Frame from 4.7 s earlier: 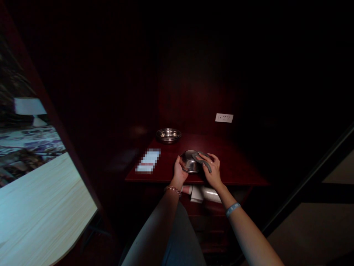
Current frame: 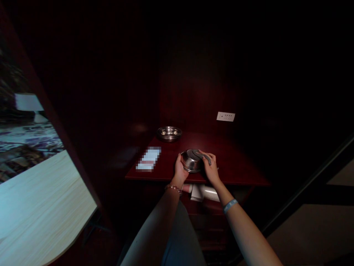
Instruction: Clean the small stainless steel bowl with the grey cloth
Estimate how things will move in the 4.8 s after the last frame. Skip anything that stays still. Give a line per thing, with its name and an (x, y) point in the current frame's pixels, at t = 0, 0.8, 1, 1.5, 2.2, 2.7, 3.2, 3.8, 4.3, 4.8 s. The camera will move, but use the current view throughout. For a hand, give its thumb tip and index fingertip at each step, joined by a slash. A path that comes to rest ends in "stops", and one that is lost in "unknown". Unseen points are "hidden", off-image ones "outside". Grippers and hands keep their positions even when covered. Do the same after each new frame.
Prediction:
small stainless steel bowl: (192, 161) (191, 161) (190, 161) (189, 161) (192, 158) (205, 152) (203, 151) (198, 151) stops
grey cloth: (204, 156) (203, 156) (202, 156) (196, 158) (199, 156) (217, 154) (207, 167) (212, 156) (206, 154) (205, 158)
left hand: (181, 154)/(187, 151) (180, 154)/(186, 151) (180, 154)/(186, 151) (179, 154)/(186, 151) (184, 151)/(192, 149) (196, 154)/(195, 158) (198, 158)/(196, 155) (195, 155)/(190, 149) stops
right hand: (204, 158)/(199, 153) (204, 157)/(201, 154) (203, 158)/(199, 153) (195, 164)/(192, 155) (201, 167)/(198, 151) (212, 159)/(213, 152) (208, 156)/(206, 152) (212, 160)/(211, 150) (205, 167)/(199, 156) (201, 170)/(194, 160)

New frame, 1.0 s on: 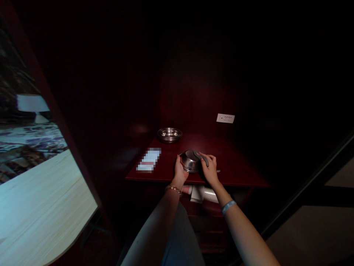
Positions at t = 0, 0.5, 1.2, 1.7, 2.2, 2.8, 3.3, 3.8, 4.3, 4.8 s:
small stainless steel bowl: (190, 162) (189, 162) (192, 159) (205, 153) (202, 152) (198, 152) stops
grey cloth: (202, 157) (196, 159) (199, 158) (217, 155) (207, 168) (212, 157) (206, 155) (205, 159) stops
left hand: (180, 155)/(186, 152) (179, 155)/(186, 152) (184, 152)/(192, 150) (196, 155)/(195, 159) (198, 159)/(196, 156) (195, 156)/(190, 150) (195, 156)/(188, 149) (193, 158)/(190, 149) (192, 157)/(189, 150) (195, 155)/(192, 151)
right hand: (202, 159)/(199, 154) (195, 165)/(192, 156) (201, 168)/(198, 152) (212, 160)/(213, 153) (208, 158)/(206, 154) (212, 161)/(211, 151) (205, 168)/(199, 157) (201, 171)/(194, 161) stops

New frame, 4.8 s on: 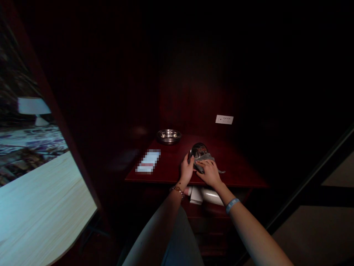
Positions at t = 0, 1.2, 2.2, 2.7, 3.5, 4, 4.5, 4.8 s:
left hand: (194, 156)/(192, 152) (201, 161)/(195, 152) (191, 157)/(190, 151) stops
right hand: (198, 171)/(195, 163) (207, 169)/(200, 159) (203, 167)/(200, 156) (198, 168)/(195, 157) (199, 166)/(197, 155) (198, 172)/(192, 163) (198, 170)/(193, 160) (198, 169)/(194, 162)

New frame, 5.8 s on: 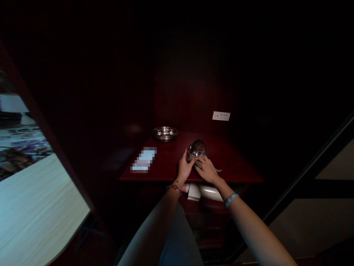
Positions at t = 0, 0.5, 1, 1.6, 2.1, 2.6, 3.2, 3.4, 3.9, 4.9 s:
left hand: (195, 159)/(188, 148) (194, 154)/(188, 145) (192, 156)/(185, 147) (195, 157)/(190, 147) (191, 152)/(188, 146) unknown

